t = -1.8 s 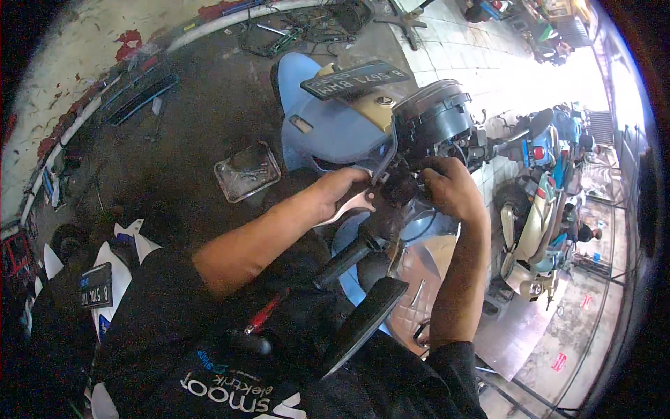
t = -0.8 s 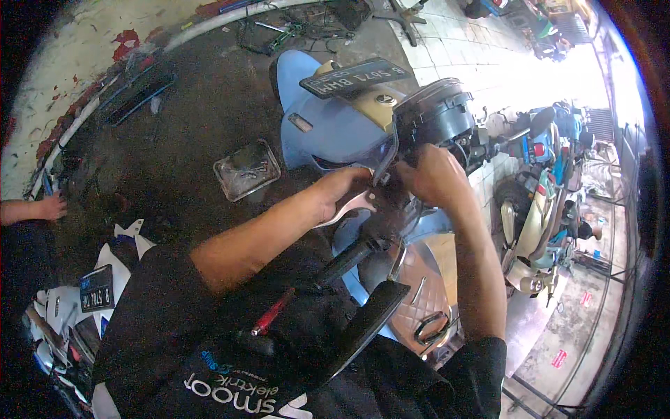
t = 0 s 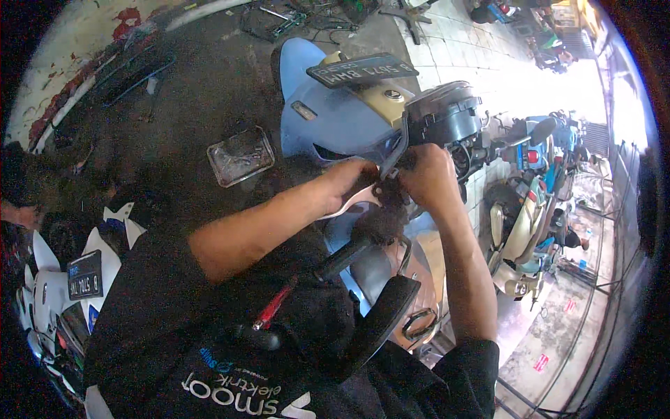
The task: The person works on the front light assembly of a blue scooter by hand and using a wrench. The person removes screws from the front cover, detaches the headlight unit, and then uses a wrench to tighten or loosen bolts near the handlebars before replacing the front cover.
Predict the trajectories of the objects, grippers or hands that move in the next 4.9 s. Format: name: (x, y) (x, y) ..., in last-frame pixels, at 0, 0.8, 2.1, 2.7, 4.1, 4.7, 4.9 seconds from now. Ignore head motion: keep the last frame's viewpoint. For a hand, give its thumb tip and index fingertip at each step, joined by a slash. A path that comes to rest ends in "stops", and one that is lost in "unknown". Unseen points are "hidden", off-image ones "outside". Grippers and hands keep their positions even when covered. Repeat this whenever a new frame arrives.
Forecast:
left hand: (377, 168)/(386, 177) (381, 175)/(391, 184) (377, 173)/(386, 181) (382, 165)/(388, 175) (366, 173)/(372, 191) (350, 184)/(351, 202) (350, 183)/(350, 201)
right hand: (408, 168)/(410, 165) (406, 192)/(409, 178) (390, 193)/(398, 188) (389, 190)/(399, 186) (388, 202)/(389, 203) (382, 214)/(380, 205) (378, 214)/(378, 211)

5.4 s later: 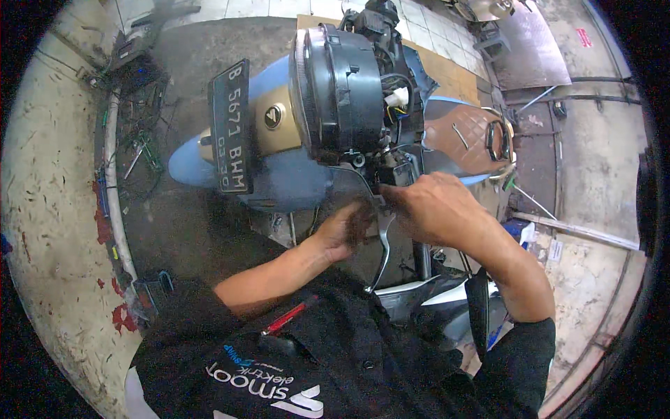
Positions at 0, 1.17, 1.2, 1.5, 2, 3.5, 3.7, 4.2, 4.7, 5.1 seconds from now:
black switch cable with white connector: hidden hidden hidden hidden (434, 205) (296, 199) (296, 199) (299, 203) (302, 209) (308, 211)
left hand: (362, 198)/(380, 200) (344, 199)/(360, 197) (342, 200)/(360, 199) (352, 195)/(369, 197) (346, 199)/(358, 202) (357, 206)/(369, 202) (356, 201)/(368, 202) (361, 197)/(378, 203) (364, 207)/(378, 213) (365, 208)/(374, 212)
right hand: (405, 209)/(401, 201) (384, 171)/(388, 165) (384, 169)/(388, 162) (417, 161)/(415, 150) (384, 155)/(382, 157) (385, 183)/(394, 181) (387, 187)/(395, 182) (389, 180)/(394, 179) (385, 175)/(382, 147) (382, 180)/(383, 152)

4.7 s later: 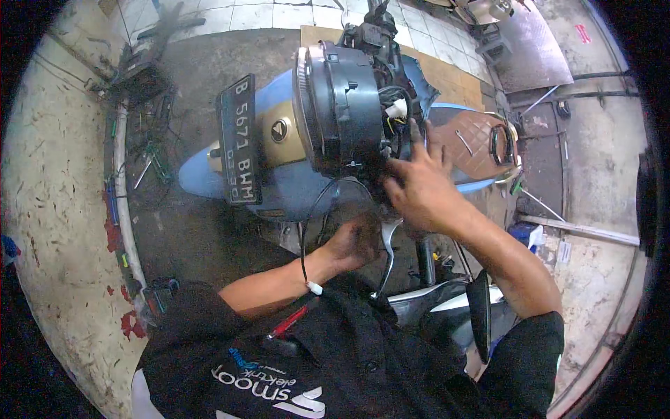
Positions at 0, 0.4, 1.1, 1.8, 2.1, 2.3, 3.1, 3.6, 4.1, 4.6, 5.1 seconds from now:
black switch cable with white connector: (307, 218) (313, 220) (312, 217) (391, 156) (402, 96) (436, 99) (408, 188) (311, 169) (418, 175) (438, 172) (429, 170)
left hand: (367, 214)/(382, 219) (368, 215)/(378, 219) (376, 213)/(388, 218) (375, 213)/(390, 208) (373, 212)/(386, 209) (372, 211)/(385, 207) (371, 210)/(381, 206) (370, 210)/(381, 206) (368, 212)/(379, 206) (363, 210)/(378, 210) (363, 201)/(386, 201)
right hand: (386, 182)/(382, 155) (383, 187)/(383, 160) (389, 189)/(390, 165) (379, 184)/(376, 164) (397, 158)/(400, 146) (392, 163)/(398, 153) (375, 192)/(355, 171) (371, 173)/(363, 152) (403, 154)/(398, 137) (401, 141)/(396, 128) (393, 140)/(390, 126)

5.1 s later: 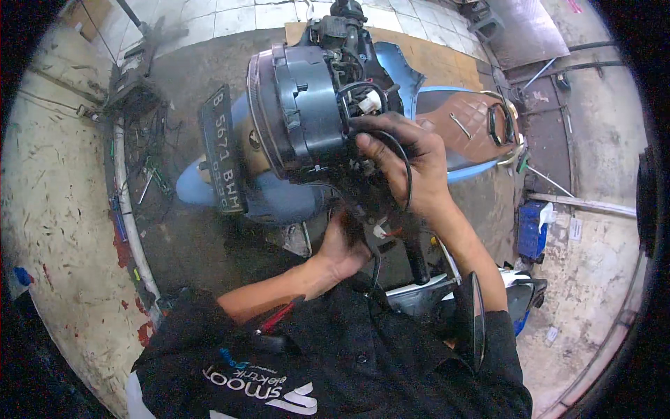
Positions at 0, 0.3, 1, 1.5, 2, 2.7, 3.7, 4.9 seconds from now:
black switch cable with white connector: (406, 168) (405, 169) (344, 115) (396, 91) (373, 157) (439, 125) (443, 143) (417, 151)
left hand: (349, 202)/(375, 199) (342, 214)/(356, 212) (349, 213)/(364, 209) (354, 206)/(376, 202) (349, 208)/(374, 203) (353, 214)/(372, 206) (352, 212)/(374, 205) (348, 217)/(368, 208)
right hand: (363, 139)/(360, 124) (361, 143)/(358, 125) (376, 143)/(375, 133) (414, 119)/(395, 119) (385, 124)/(385, 116) (392, 125)/(384, 114) (387, 123)/(392, 119) (376, 125)/(373, 110)

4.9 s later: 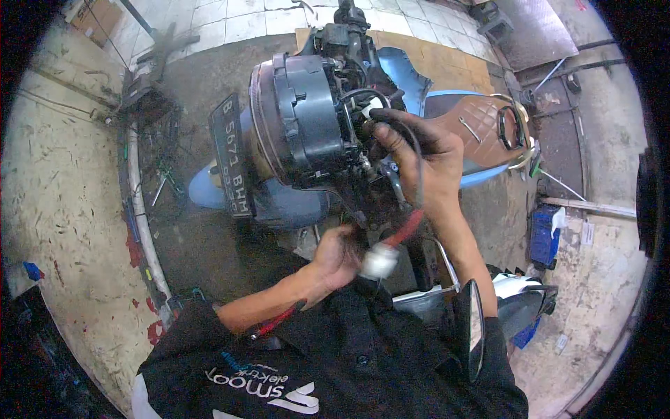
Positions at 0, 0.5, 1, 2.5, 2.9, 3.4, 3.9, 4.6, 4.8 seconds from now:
silver open-end wrench: (469, 129) (469, 129) (469, 129) (469, 129) (461, 135) (424, 220) (341, 345) (337, 347) (346, 318)
black switch cable with white connector: (417, 157) (431, 160) (434, 158) (398, 126) stops
left hand: (353, 222)/(374, 213) (355, 216)/(376, 212) (351, 219)/(372, 207) (338, 208)/(358, 198) (344, 207)/(364, 200) (340, 232)/(341, 218) (352, 180)/(367, 180) (345, 187)/(393, 185) (342, 201)/(394, 193)
right hand: (376, 133)/(373, 117) (375, 132)/(373, 117) (379, 131)/(378, 117) (453, 130)/(458, 129) (452, 129)/(460, 124) (428, 219)/(425, 220) (348, 314)/(344, 313) (344, 221)/(333, 224) (352, 218)/(338, 220)

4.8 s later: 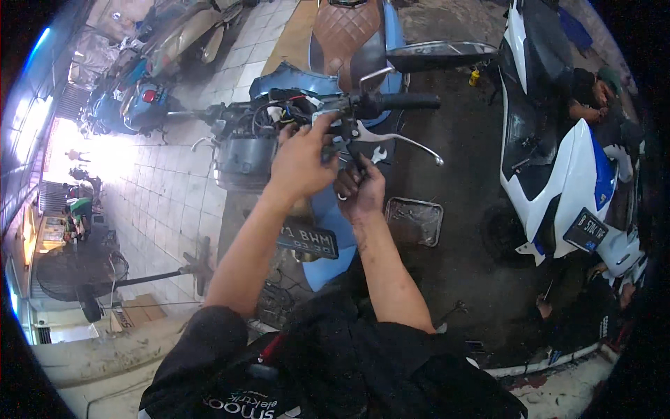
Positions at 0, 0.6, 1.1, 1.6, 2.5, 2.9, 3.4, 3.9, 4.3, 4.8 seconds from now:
silver open-end wrench: (361, 174) (353, 152) (355, 153) (379, 174) (354, 204) (352, 160) (350, 155) (351, 134) (352, 127) (361, 158)
left hand: (333, 156)/(336, 112) (343, 157)/(332, 121) (345, 157)/(334, 121) (334, 154)/(329, 131) (250, 161)/(236, 142) (259, 148)/(233, 130) (258, 140)/(224, 122) (261, 140)/(226, 121) (259, 145)/(227, 125) (258, 138)/(223, 122)
right hand: (363, 154)/(358, 166) (365, 155)/(354, 159) (361, 156)/(352, 157) (363, 183)/(365, 173) (359, 152)/(358, 142) (359, 137)/(356, 124) (359, 129)/(356, 124) (356, 113)/(353, 99) (353, 104)/(353, 92) (367, 122)/(367, 111)

